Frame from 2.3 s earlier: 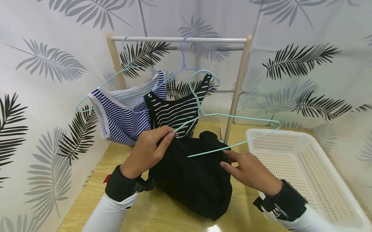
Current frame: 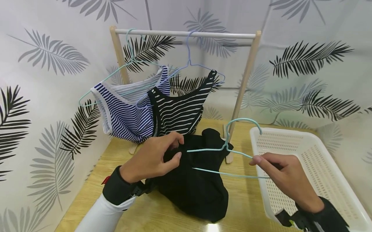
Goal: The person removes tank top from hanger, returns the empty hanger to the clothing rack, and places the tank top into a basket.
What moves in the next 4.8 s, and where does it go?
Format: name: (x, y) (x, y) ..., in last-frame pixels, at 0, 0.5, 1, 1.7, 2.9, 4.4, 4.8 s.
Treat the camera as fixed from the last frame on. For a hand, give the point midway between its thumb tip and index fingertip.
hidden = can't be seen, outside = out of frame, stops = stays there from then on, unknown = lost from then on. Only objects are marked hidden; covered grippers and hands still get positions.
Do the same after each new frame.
plain black tank top: (195, 179) (196, 178) (198, 178) (195, 176) (187, 176) (190, 178) (190, 178)
mint green wire hanger: (226, 150) (232, 150) (236, 153) (257, 145) (273, 144) (265, 146) (259, 149)
left hand: (184, 147) (186, 148) (184, 151) (176, 147) (168, 146) (179, 144) (173, 137)
right hand: (250, 158) (258, 161) (264, 163) (283, 160) (295, 161) (286, 161) (282, 162)

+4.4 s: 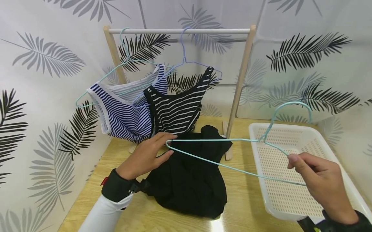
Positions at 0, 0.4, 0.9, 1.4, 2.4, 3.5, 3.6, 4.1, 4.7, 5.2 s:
mint green wire hanger: (262, 142) (256, 145) (242, 148) (236, 146) (216, 135) (179, 91) (175, 88) (183, 73) (203, 63) (215, 58)
left hand: (177, 142) (170, 135) (184, 147) (187, 155) (157, 153) (133, 132) (130, 131) (141, 112) (167, 95) (180, 89)
right hand: (283, 157) (279, 158) (268, 158) (263, 154) (241, 141) (239, 79) (240, 76) (239, 72) (238, 74) (238, 76)

